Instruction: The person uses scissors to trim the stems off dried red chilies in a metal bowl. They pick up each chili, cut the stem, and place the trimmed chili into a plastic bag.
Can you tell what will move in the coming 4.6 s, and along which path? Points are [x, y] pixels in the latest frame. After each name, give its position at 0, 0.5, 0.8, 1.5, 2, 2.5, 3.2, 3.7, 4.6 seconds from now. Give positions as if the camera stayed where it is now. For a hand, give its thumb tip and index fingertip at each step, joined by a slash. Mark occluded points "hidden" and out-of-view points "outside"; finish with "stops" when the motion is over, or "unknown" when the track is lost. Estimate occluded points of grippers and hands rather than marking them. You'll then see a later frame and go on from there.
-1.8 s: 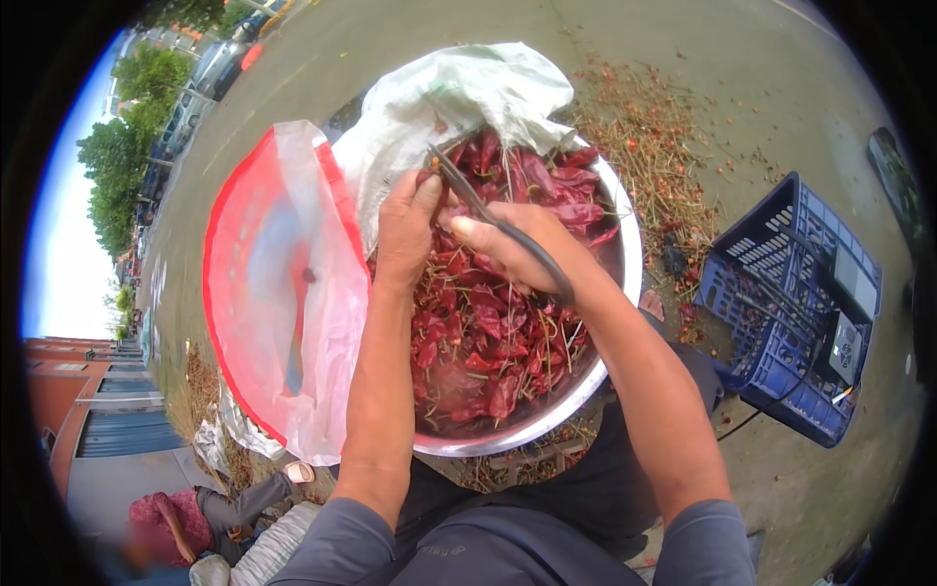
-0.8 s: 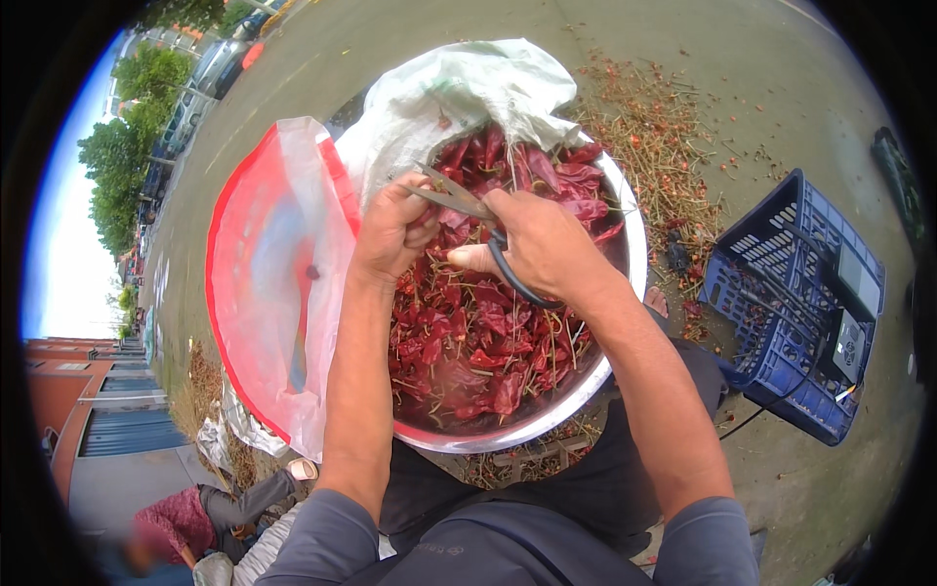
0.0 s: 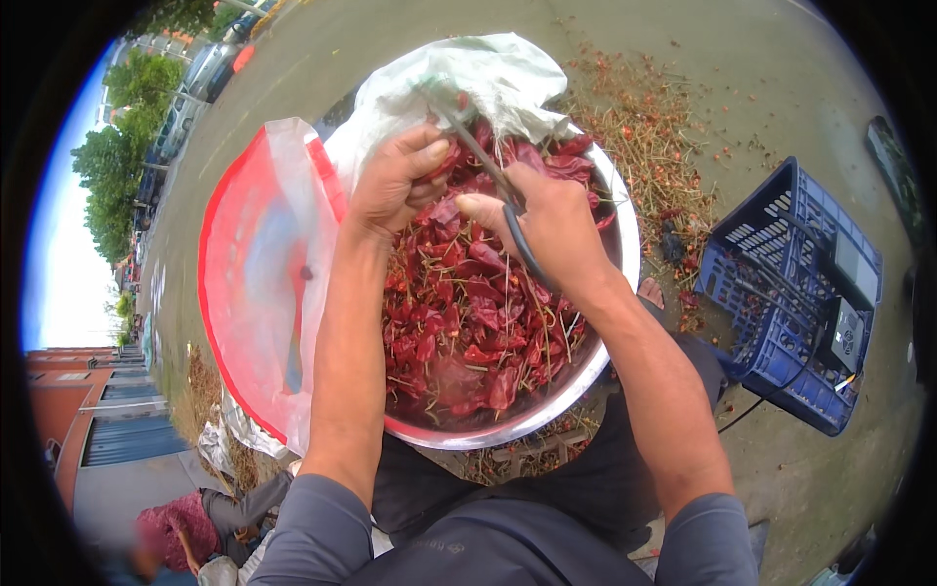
black-handled metal scissors: [507, 193] [577, 156] [569, 156] [481, 221] [488, 215] [522, 151] [484, 220] [483, 220] [538, 167]
dried red chili: hidden [449, 201] [424, 214] [390, 197] [410, 182] [434, 208] [408, 209] [406, 193] hidden
left hand: [447, 147]/[454, 149] [458, 213]/[437, 190] [439, 221]/[436, 201] [414, 195]/[408, 183] [430, 187]/[420, 168] [451, 202]/[449, 189] [418, 201]/[419, 192] [422, 189]/[422, 182] [430, 169]/[426, 174]
right hand: [470, 192]/[515, 198] [568, 98]/[542, 146] [547, 108]/[534, 152] [451, 248]/[495, 219] [452, 236]/[499, 224] [484, 159]/[505, 185] [455, 268]/[496, 212] [454, 241]/[498, 213] [491, 159]/[524, 170]

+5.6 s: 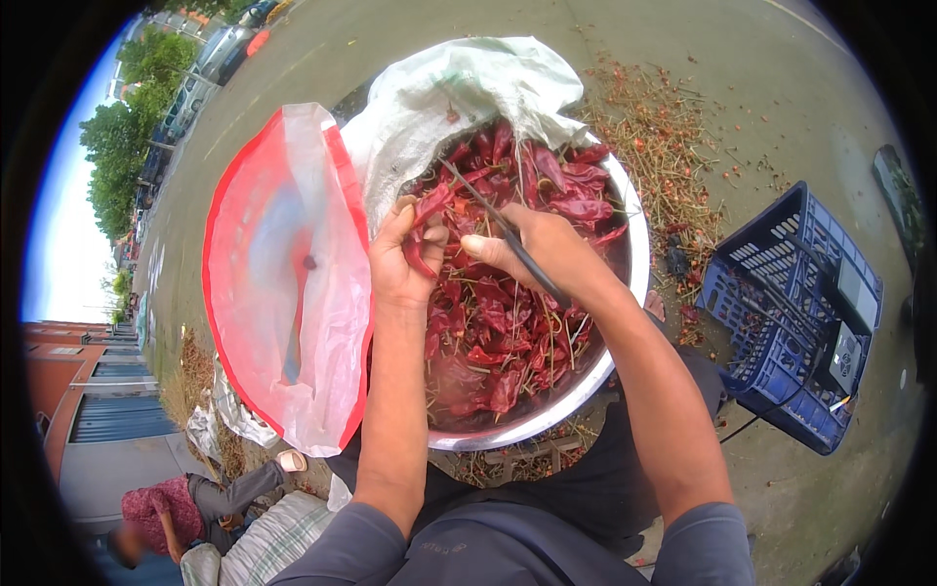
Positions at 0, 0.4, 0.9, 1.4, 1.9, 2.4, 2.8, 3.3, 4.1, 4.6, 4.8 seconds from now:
black-handled metal scissors: [505, 231] [501, 235] [502, 233] [494, 231] [496, 206] [502, 218] [515, 219] [504, 208] [495, 227] [496, 231] [488, 231]
long curved dried red chili: [422, 227] [427, 232] [435, 216] [441, 202] [443, 227] [432, 223] [443, 213] [443, 206] [421, 232] [423, 237] [416, 238]
left hand: [404, 210]/[406, 198] [415, 208]/[421, 200] [460, 202]/[459, 190] [445, 196]/[453, 196] [435, 198]/[445, 195] [434, 182]/[443, 180] [451, 174]/[458, 177] [438, 170]/[448, 174] [423, 192]/[432, 196] [427, 191]/[438, 190] [416, 194]/[429, 191]
right hand: [466, 248]/[510, 240] [471, 247]/[512, 235] [477, 244]/[522, 232] [462, 226]/[483, 261] [455, 221]/[493, 223] [466, 271]/[511, 213] [478, 247]/[526, 211] [467, 211]/[487, 229] [460, 274]/[504, 222] [465, 251]/[512, 221] [458, 255]/[504, 219]

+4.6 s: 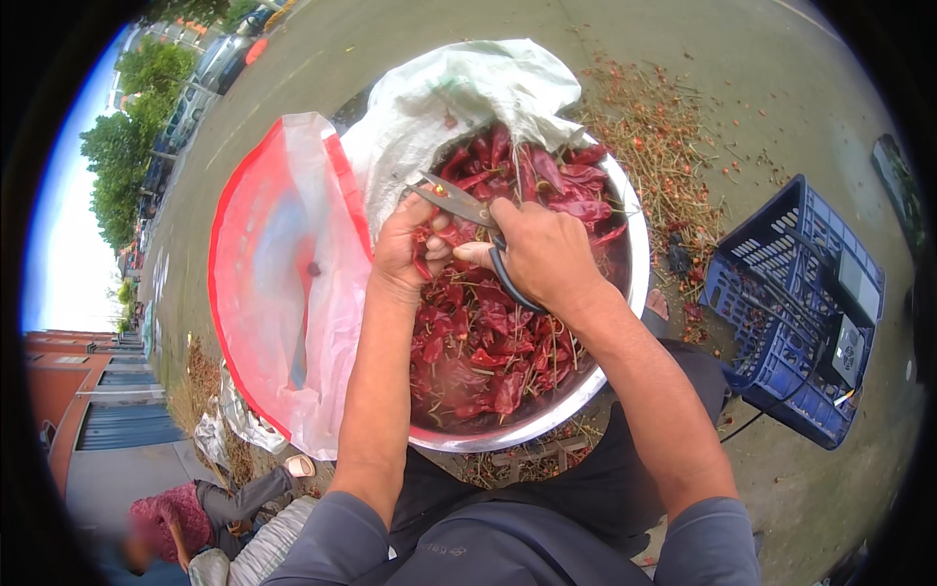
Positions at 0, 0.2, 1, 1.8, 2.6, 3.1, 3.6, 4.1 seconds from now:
black-handled metal scissors: [493, 234] [486, 234] [549, 176] [557, 181] [505, 227] [495, 229] [475, 246] [564, 166]
long curved dried red chili: [423, 242] [416, 243] [310, 237] [313, 278] stops
plump dried red chili: hidden hidden hidden hidden [445, 177] [439, 165] [422, 182] [430, 225]
left hand: [425, 197]/[436, 195] [414, 200]/[427, 197] [311, 202]/[308, 201] [458, 172]/[445, 172] [454, 184]/[454, 193] [446, 172]/[460, 169] [435, 192]/[449, 195] [442, 230]/[435, 207]
right hand: [463, 255]/[510, 224] [456, 259]/[501, 222] [498, 175]/[543, 187] [502, 176]/[547, 182] [466, 232]/[503, 235] [494, 197]/[472, 244] [487, 189]/[449, 242] [559, 118]/[529, 159]

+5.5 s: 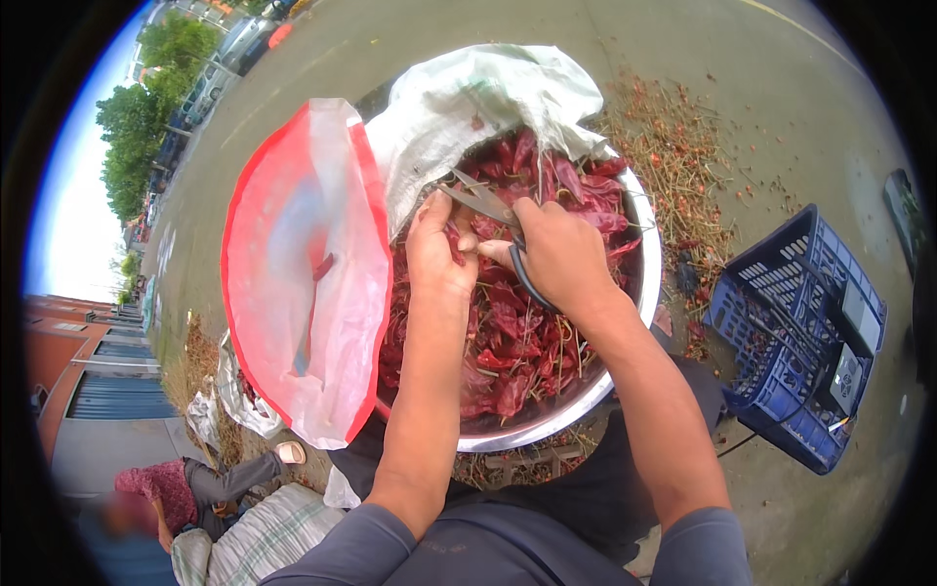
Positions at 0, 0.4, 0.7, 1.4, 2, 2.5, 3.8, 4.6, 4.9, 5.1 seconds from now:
black-handled metal scissors: [514, 231] [515, 239] [502, 238] [628, 171] [607, 179] [579, 179] [508, 250] [506, 243] [490, 257] [486, 270]
plump dried red chili: [455, 242] [444, 215] [441, 208] [452, 204] [439, 221] hidden hidden hidden hidden hidden
dried red chili: hidden hidden hidden hidden hidden hidden [426, 211] [422, 224] [408, 246] [399, 264]
left hand: [435, 187]/[442, 185] [463, 203]/[452, 183] [458, 200]/[456, 190] [475, 213]/[469, 184] [465, 225]/[459, 217] unknown
right hand: [490, 246]/[532, 224] [483, 248]/[524, 246] [473, 238]/[491, 267] [633, 130]/[603, 148] [608, 134]/[577, 162] [563, 143]/[555, 170] [472, 255]/[509, 254] [475, 279]/[517, 230] [463, 300]/[500, 247] [459, 312]/[489, 257]

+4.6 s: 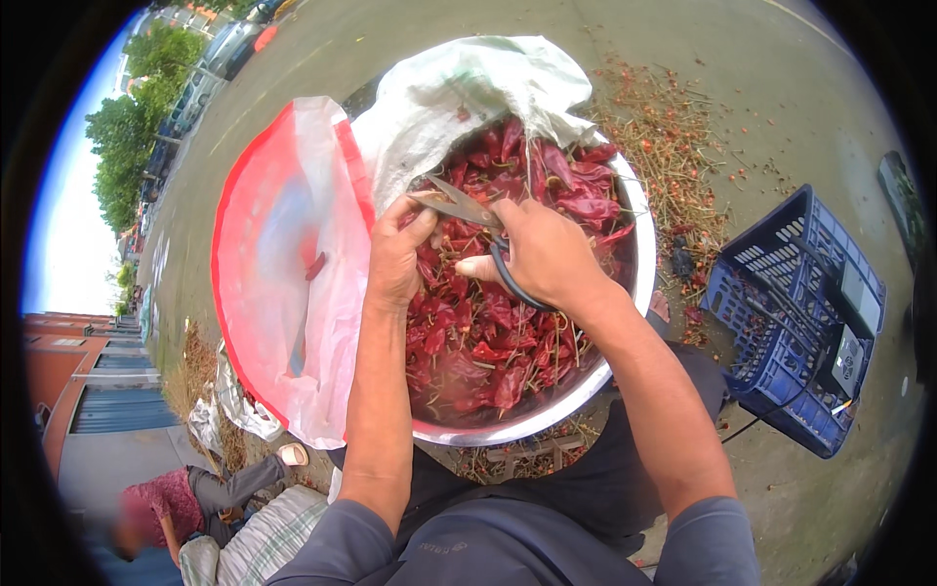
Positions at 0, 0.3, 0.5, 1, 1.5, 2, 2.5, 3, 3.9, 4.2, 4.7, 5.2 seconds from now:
black-handled metal scissors: [496, 233] [480, 248] [477, 262] [466, 294] [466, 264] [491, 281] [485, 293] [498, 247] [479, 250] [465, 272] [457, 273] [462, 283]
dried red chili: [411, 218] [398, 241] [390, 259] [376, 301] [371, 270] [421, 269] [420, 283] [423, 267] [398, 250] stops
left hand: [433, 209]/[439, 198] [419, 226]/[426, 220] [404, 243]/[411, 236] [394, 286]/[400, 278] [392, 242]/[403, 230] [441, 268]/[446, 255] [434, 282]/[441, 272] [450, 268]/[445, 267] [415, 254]/[402, 234] [413, 260]/[405, 244] [415, 254]/[413, 240] [403, 265]/[402, 243]
right hand: [466, 271]/[507, 220] [455, 293]/[490, 237] [451, 305]/[480, 249] [442, 333]/[467, 278] [435, 327]/[463, 245] [468, 330]/[495, 261] [459, 315]/[496, 279] [460, 255]/[505, 245] [445, 282]/[493, 246] [443, 295]/[483, 271] [430, 285]/[456, 295] [428, 318]/[470, 282]

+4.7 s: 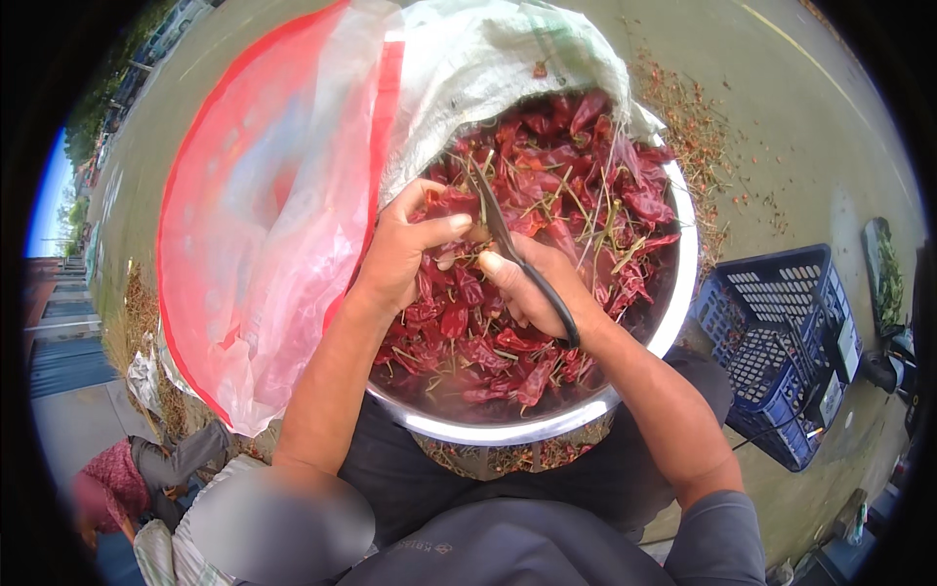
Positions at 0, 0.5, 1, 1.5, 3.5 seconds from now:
black-handled metal scissors: [511, 252] [509, 264] [521, 255] [564, 229] [680, 181]
dried red chili: [441, 209] [440, 211] [439, 212] [425, 196] hidden
left hand: [465, 219]/[459, 200] [435, 228]/[443, 201] [468, 225]/[463, 200] [442, 207]/[432, 189] unknown
right hand: [481, 262]/[498, 276] [469, 301]/[510, 262] [488, 280]/[523, 265] [519, 264]/[568, 228] [712, 149]/[658, 153]

